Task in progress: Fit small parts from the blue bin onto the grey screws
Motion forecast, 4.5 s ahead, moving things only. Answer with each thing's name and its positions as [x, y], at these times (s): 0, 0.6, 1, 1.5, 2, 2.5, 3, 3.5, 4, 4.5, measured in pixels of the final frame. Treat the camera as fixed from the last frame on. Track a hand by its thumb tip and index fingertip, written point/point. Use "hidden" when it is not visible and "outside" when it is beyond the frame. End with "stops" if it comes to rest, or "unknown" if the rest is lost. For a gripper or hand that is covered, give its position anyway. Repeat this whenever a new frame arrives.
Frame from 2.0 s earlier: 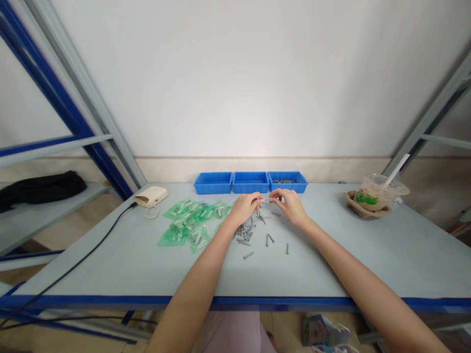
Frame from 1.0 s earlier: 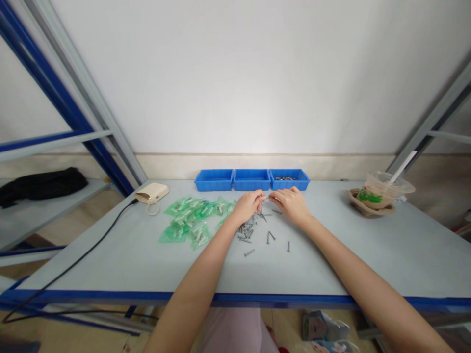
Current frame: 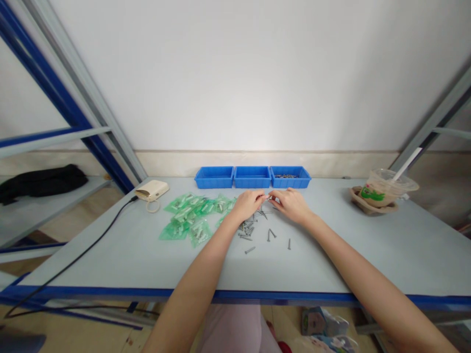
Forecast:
small white plastic part: [266, 197] [266, 197] [265, 195] [265, 196] [265, 196] [265, 195] [265, 196] [266, 197] [243, 179] [247, 183]
left hand: [267, 197]/[264, 206] [268, 197]/[266, 203] [267, 196]/[266, 201] [268, 196]/[265, 204] [268, 195]/[265, 203] [266, 196]/[265, 202] [267, 196]/[265, 203] [269, 195]/[263, 207] [243, 177]/[243, 193] [248, 183]/[246, 196]
right hand: [270, 200]/[270, 200] [271, 200]/[272, 200] [271, 201]/[271, 199] [271, 200]/[271, 199] [271, 199]/[271, 198] [271, 200]/[270, 199] [272, 199]/[271, 201] [272, 200]/[271, 200] [285, 172]/[285, 170] [245, 209]/[245, 209]

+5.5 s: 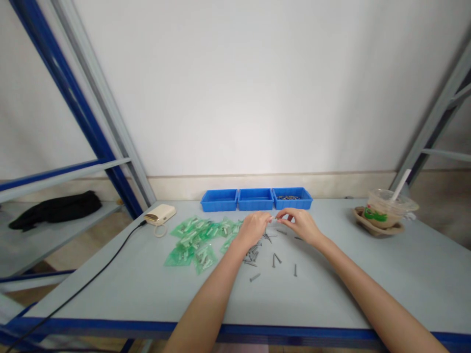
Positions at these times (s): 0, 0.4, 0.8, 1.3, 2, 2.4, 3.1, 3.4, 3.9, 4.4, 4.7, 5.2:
right hand: [279, 219]/[277, 220] [280, 217]/[279, 218] [281, 216]/[279, 218] [281, 216]/[281, 221] [280, 217]/[285, 231] [279, 221]/[279, 222] [280, 218]/[280, 226] [280, 217]/[278, 218] [279, 219]/[280, 223] stops

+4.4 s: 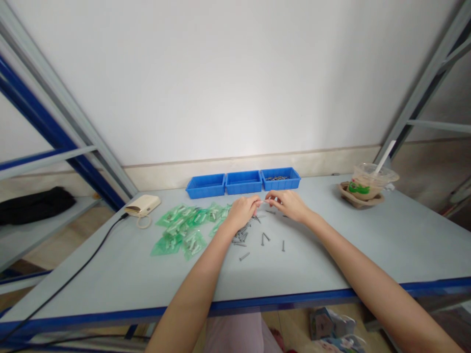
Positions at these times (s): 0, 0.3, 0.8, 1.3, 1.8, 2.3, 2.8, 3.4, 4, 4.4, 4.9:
left hand: [259, 202]/[259, 210] [261, 201]/[260, 208] [262, 202]/[262, 204] [261, 201]/[260, 208] [260, 201]/[261, 205] [260, 201]/[261, 205] [260, 199]/[260, 204] [261, 200]/[261, 204] [263, 202]/[261, 202] stops

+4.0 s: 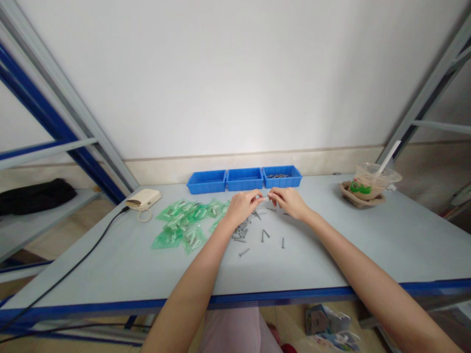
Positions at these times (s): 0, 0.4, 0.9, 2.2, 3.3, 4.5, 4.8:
small white plastic part: [264, 198] [262, 196] [262, 196] [262, 198] [263, 199] [242, 185] [242, 186]
left hand: [264, 199]/[262, 199] [262, 197]/[261, 200] [260, 197]/[261, 197] [262, 199]/[261, 200] [264, 201]/[262, 199] [243, 186]/[242, 198] [243, 187]/[241, 197]
right hand: [270, 194]/[272, 203] [269, 195]/[271, 204] [269, 195]/[272, 205] [269, 198]/[265, 195] [269, 195]/[270, 203] [277, 171]/[279, 170] [244, 208]/[247, 207]

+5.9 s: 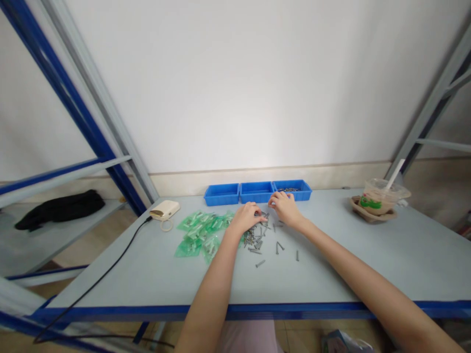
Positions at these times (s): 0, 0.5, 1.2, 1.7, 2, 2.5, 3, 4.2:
left hand: [266, 220]/[261, 217] [255, 205]/[252, 211] [272, 213]/[273, 212] [270, 211]/[270, 210] [270, 214]/[269, 212] [270, 210]/[271, 215] stops
right hand: [272, 205]/[269, 208] [261, 222]/[259, 222] [274, 209]/[273, 211] stops

